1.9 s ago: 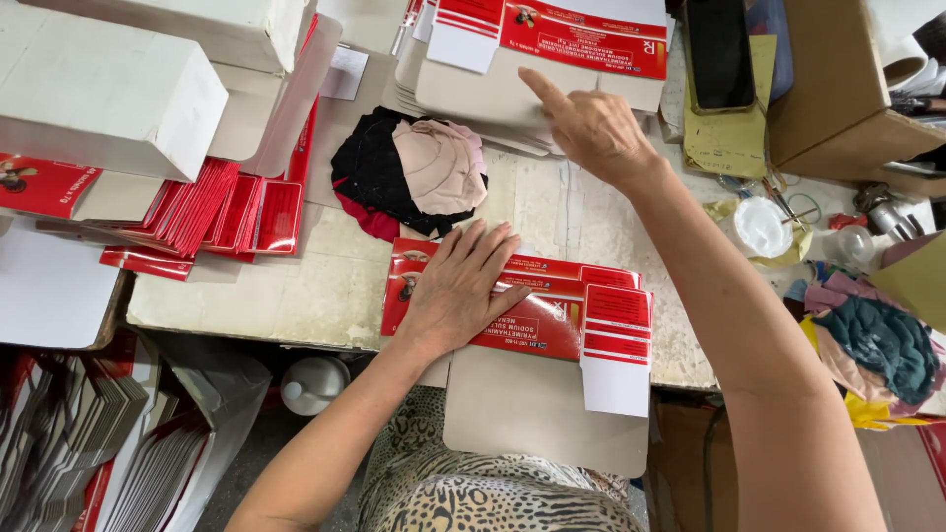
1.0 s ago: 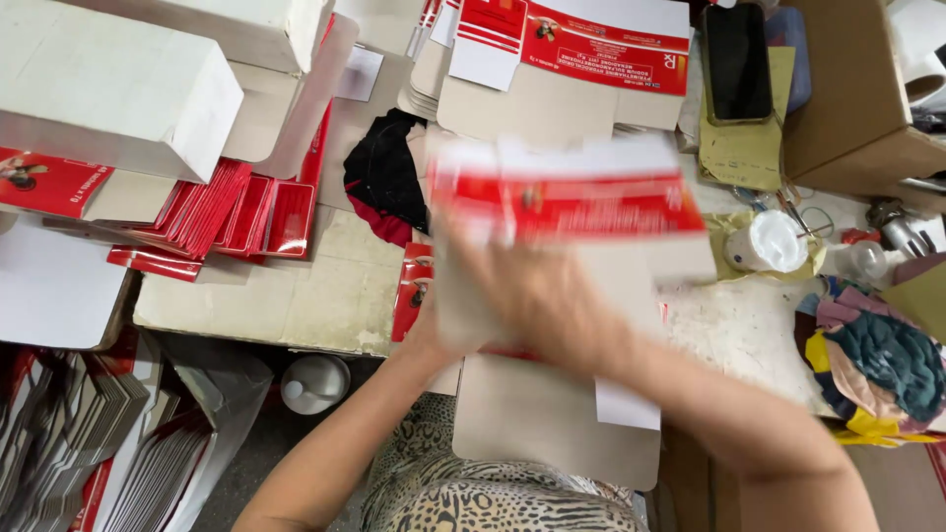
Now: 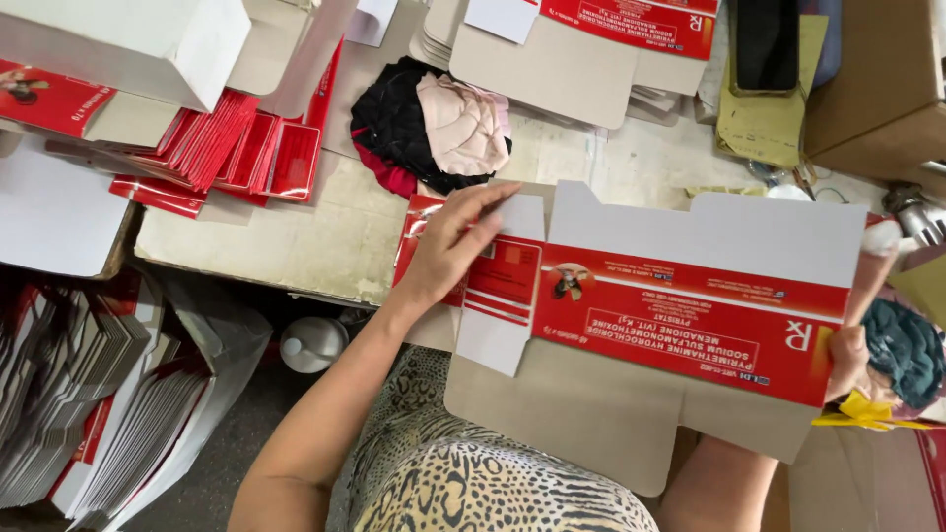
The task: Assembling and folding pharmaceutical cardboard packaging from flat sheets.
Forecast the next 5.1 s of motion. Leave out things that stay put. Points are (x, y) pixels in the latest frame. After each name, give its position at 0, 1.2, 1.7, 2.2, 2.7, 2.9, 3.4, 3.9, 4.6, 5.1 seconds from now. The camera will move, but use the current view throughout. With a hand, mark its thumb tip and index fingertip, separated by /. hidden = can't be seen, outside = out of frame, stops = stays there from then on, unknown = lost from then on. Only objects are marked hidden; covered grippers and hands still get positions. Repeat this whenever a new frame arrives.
red and white medicine carton: (643, 325) (556, 297) (552, 301) (548, 295) (549, 292) (566, 295) (544, 293) (569, 304) (597, 316) (543, 320)
left hand: (493, 216)/(506, 180) (519, 292)/(471, 202) (514, 298)/(477, 211) (514, 294)/(473, 209) (513, 291)/(466, 238) (514, 286)/(465, 248) (516, 300)/(500, 223) (576, 217)/(585, 207) (635, 317)/(612, 303) (536, 266)/(523, 265)
right hand: (718, 270)/(797, 215) (640, 263)/(727, 208) (801, 267)/(808, 224) (703, 258)/(694, 234) (718, 252)/(721, 247) (547, 227)/(526, 191) (629, 261)/(644, 221) (631, 310)/(696, 231) (596, 257)/(577, 164) (677, 249)/(702, 192)

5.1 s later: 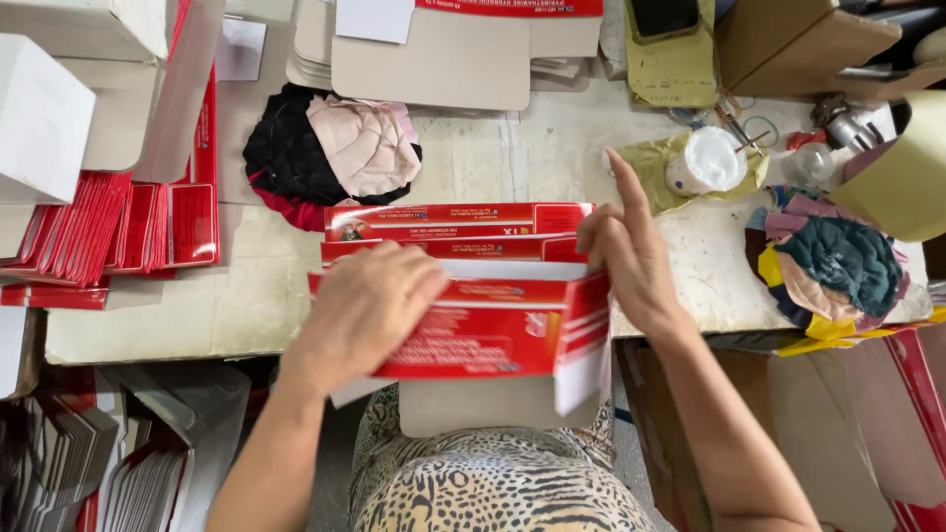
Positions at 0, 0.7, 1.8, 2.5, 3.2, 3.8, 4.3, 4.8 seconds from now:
red and white medicine carton: (473, 332) (293, 286) stops
red and white medicine carton: (458, 41) outside (577, 265) (453, 301) (475, 294) stops
left hand: (446, 283)/(438, 283) (461, 260)/(435, 197) (346, 220)/(344, 177) (283, 231)/(336, 200) (439, 303)/(353, 224) (442, 301)/(363, 227) (441, 300)/(361, 228) (430, 294)/(350, 237)
right hand: (596, 226)/(609, 161) (398, 36)/outside (735, 206)/(847, 131) (547, 260)/(633, 178) (555, 247)/(627, 169) (749, 210)/(735, 158) (640, 221)/(625, 206) (580, 204)/(567, 179)

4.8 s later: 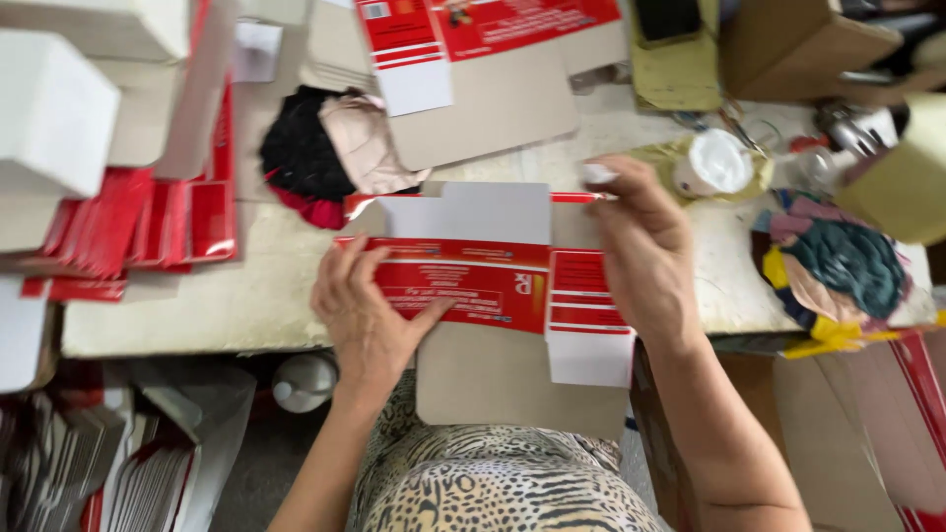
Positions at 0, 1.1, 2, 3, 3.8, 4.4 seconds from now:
red and white medicine carton: (495, 299) (494, 312) (520, 334) (477, 320) stops
red and white medicine carton: (485, 56) (485, 56) (485, 56) (485, 56) (522, 261) (595, 305)
left hand: (448, 301)/(373, 243) (491, 221)/(511, 167) (552, 315)/(526, 301) (491, 272)/(469, 206) (405, 228)/(387, 171) (390, 231)/(408, 194)
right hand: (598, 214)/(588, 191) (632, 266)/(704, 231) (547, 265)/(499, 164) (542, 117)/(483, 86) (680, 224)/(770, 156) (786, 270)/(848, 180)

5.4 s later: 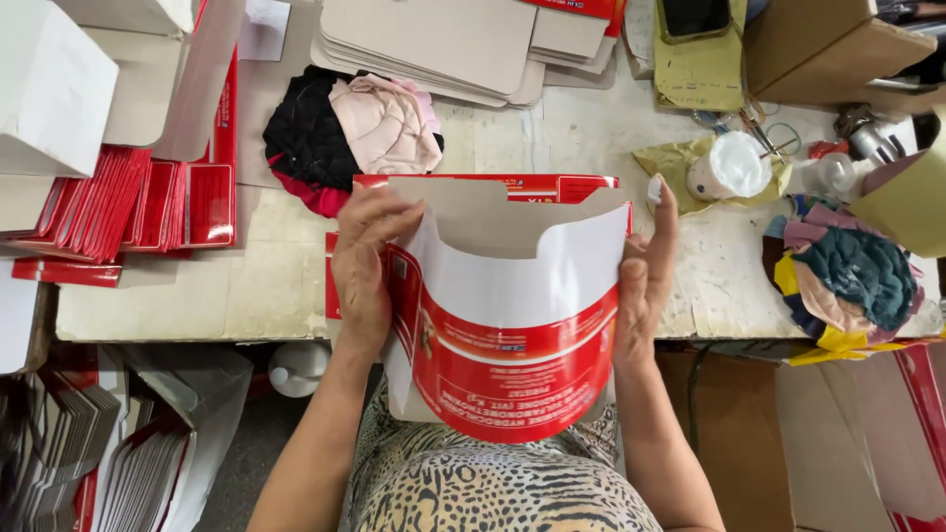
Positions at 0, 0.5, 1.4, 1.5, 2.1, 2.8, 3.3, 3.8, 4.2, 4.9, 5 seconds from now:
red and white medicine carton: (506, 318) (473, 301) (492, 287) (492, 287) (491, 288) (489, 300) (500, 299) (520, 316) (519, 320) (486, 311) (482, 311)
left hand: (368, 241)/(397, 197) (290, 236)/(356, 225) (451, 294)/(370, 219) (452, 292)/(370, 220) (450, 294)/(375, 219) (446, 290)/(378, 263) (486, 299)/(483, 223) (544, 270)/(529, 247) (558, 338)/(525, 336) (466, 254)/(451, 215) (482, 258)/(470, 194)
right hand: (626, 269)/(668, 188) (625, 246)/(681, 185) (562, 261)/(661, 180) (572, 251)/(662, 169) (651, 217)/(641, 199) (429, 232)/(361, 200) (602, 278)/(678, 226) (581, 332)/(617, 214) (533, 245)/(501, 131) (577, 214)/(593, 146) (561, 202)/(568, 138)

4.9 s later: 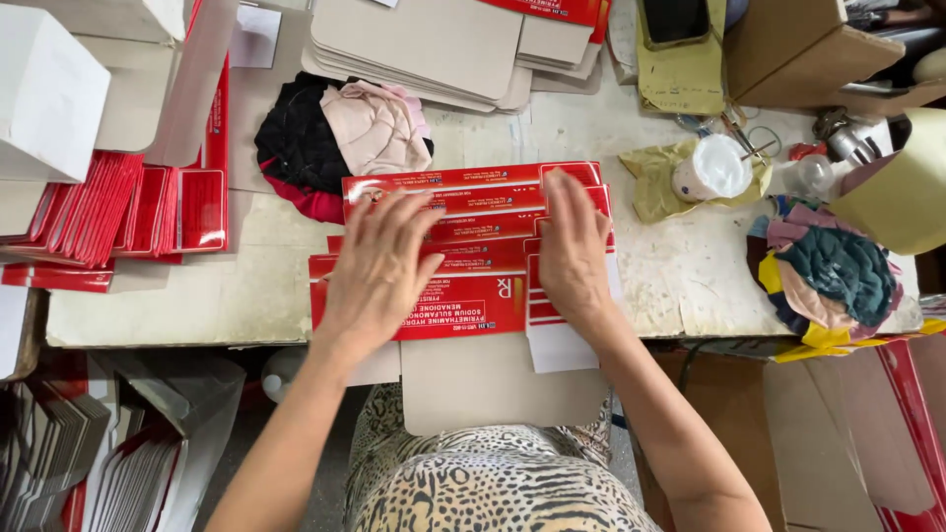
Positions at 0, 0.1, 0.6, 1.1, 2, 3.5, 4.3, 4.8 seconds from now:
red and white medicine carton: (443, 35) (443, 35) (455, 13) (438, 214) (559, 307) (494, 292) (490, 298) (483, 299)
left hand: (449, 269)/(434, 231) (465, 272)/(452, 210) (477, 282)/(452, 210) (469, 281)/(450, 217) (383, 237)/(388, 191) (448, 314)/(370, 238) (446, 312)/(371, 242) (437, 307)/(369, 274)
right hand: (557, 228)/(571, 162) (542, 216)/(545, 154) (439, 124)/outside (509, 292)/(453, 234) (653, 281)/(750, 182) (704, 226)/(720, 173) (658, 227)/(630, 210) (541, 228)/(515, 197)

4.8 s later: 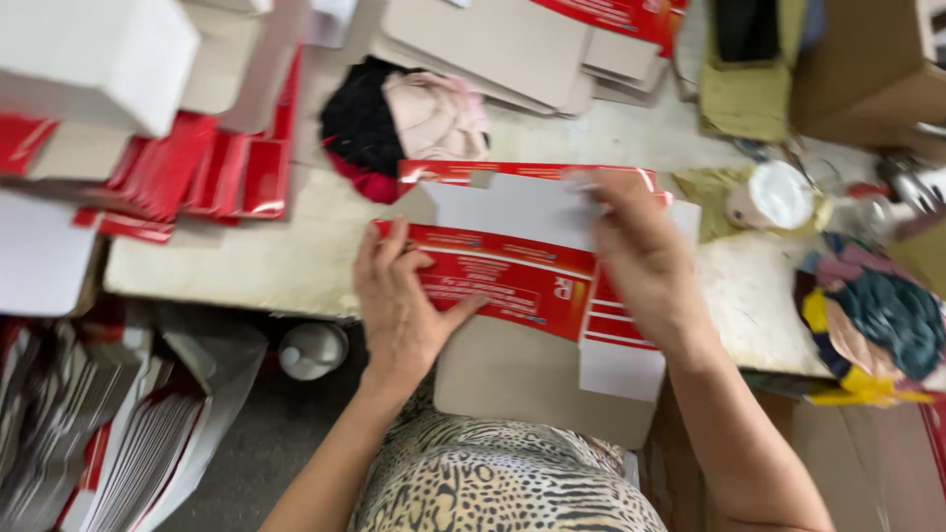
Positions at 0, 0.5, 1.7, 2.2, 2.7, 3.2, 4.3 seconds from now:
red and white medicine carton: (532, 296) (526, 298) (554, 335) (508, 315) (515, 306) stops
red and white medicine carton: (517, 35) (517, 35) (517, 35) (517, 35) (517, 35) (563, 12) (641, 308)
left hand: (482, 298)/(424, 257) (482, 305)/(422, 256) (600, 355)/(571, 345) (493, 266)/(474, 268) (540, 257)/(523, 182) (536, 262)/(513, 187) (475, 228)/(476, 180)
right hand: (605, 231)/(587, 197) (536, 278)/(503, 248) (563, 270)/(536, 165) (614, 234)/(640, 171) (495, 60)/outside outside (796, 269)/(882, 207)

